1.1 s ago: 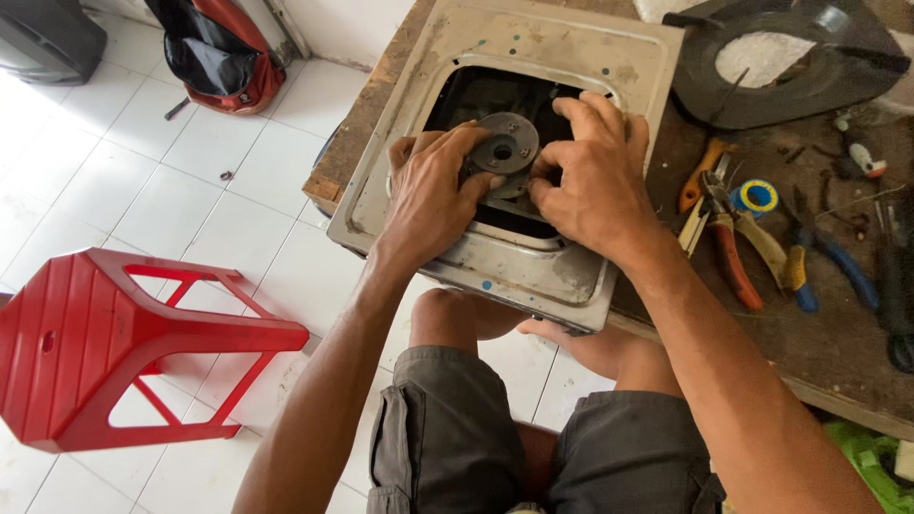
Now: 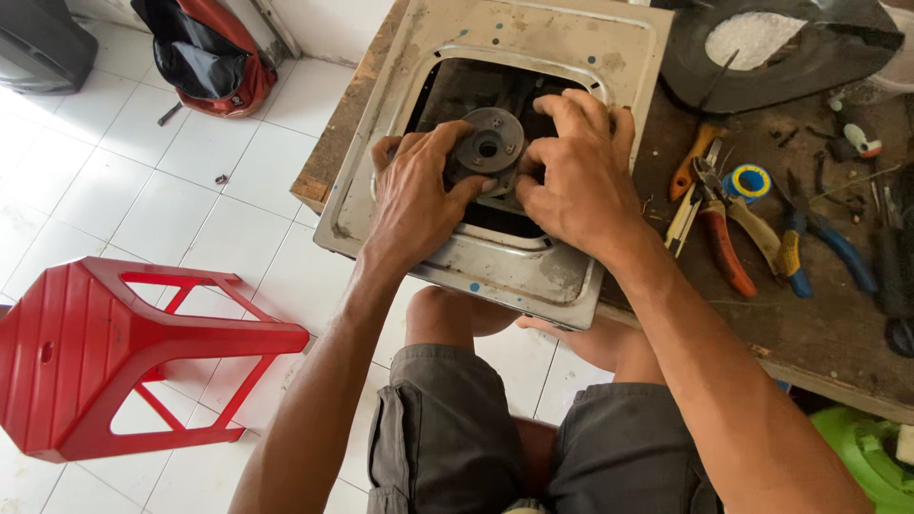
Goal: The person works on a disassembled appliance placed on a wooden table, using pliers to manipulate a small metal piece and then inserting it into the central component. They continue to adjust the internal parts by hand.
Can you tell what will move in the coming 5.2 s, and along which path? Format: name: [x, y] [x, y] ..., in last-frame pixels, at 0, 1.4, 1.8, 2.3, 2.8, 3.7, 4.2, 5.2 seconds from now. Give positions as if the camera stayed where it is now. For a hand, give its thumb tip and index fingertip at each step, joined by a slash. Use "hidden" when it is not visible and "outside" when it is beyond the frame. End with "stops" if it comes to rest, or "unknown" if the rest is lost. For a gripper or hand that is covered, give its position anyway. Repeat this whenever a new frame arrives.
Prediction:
left hand: [488, 185]/[472, 135] [489, 179]/[474, 138] [494, 184]/[476, 126] [501, 186]/[471, 111] [502, 200]/[520, 153] [497, 215]/[510, 151] [493, 217]/[505, 152] [491, 218]/[501, 152]

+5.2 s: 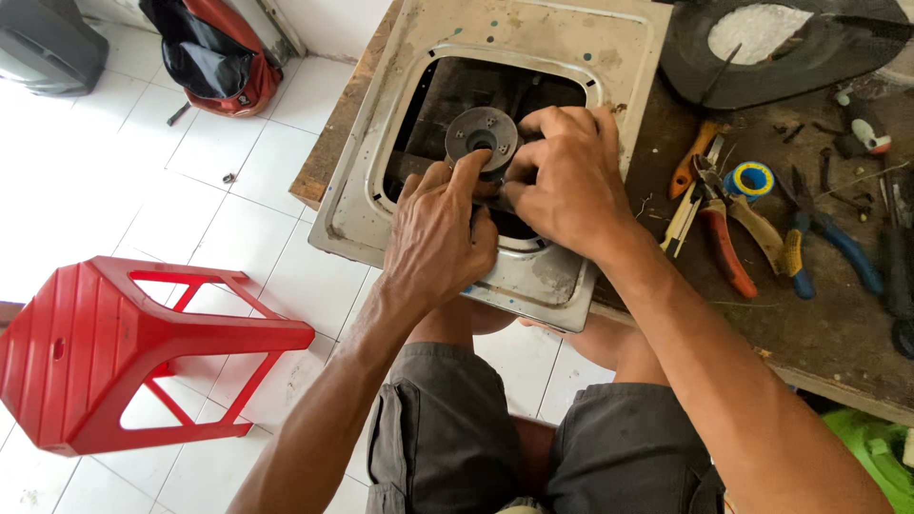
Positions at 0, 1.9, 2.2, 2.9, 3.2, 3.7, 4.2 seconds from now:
left hand: [482, 219]/[491, 153] [485, 212]/[487, 148] [481, 203]/[488, 145] [475, 184]/[488, 164] [475, 183]/[486, 173] [474, 190]/[481, 181] [464, 183]/[445, 139]

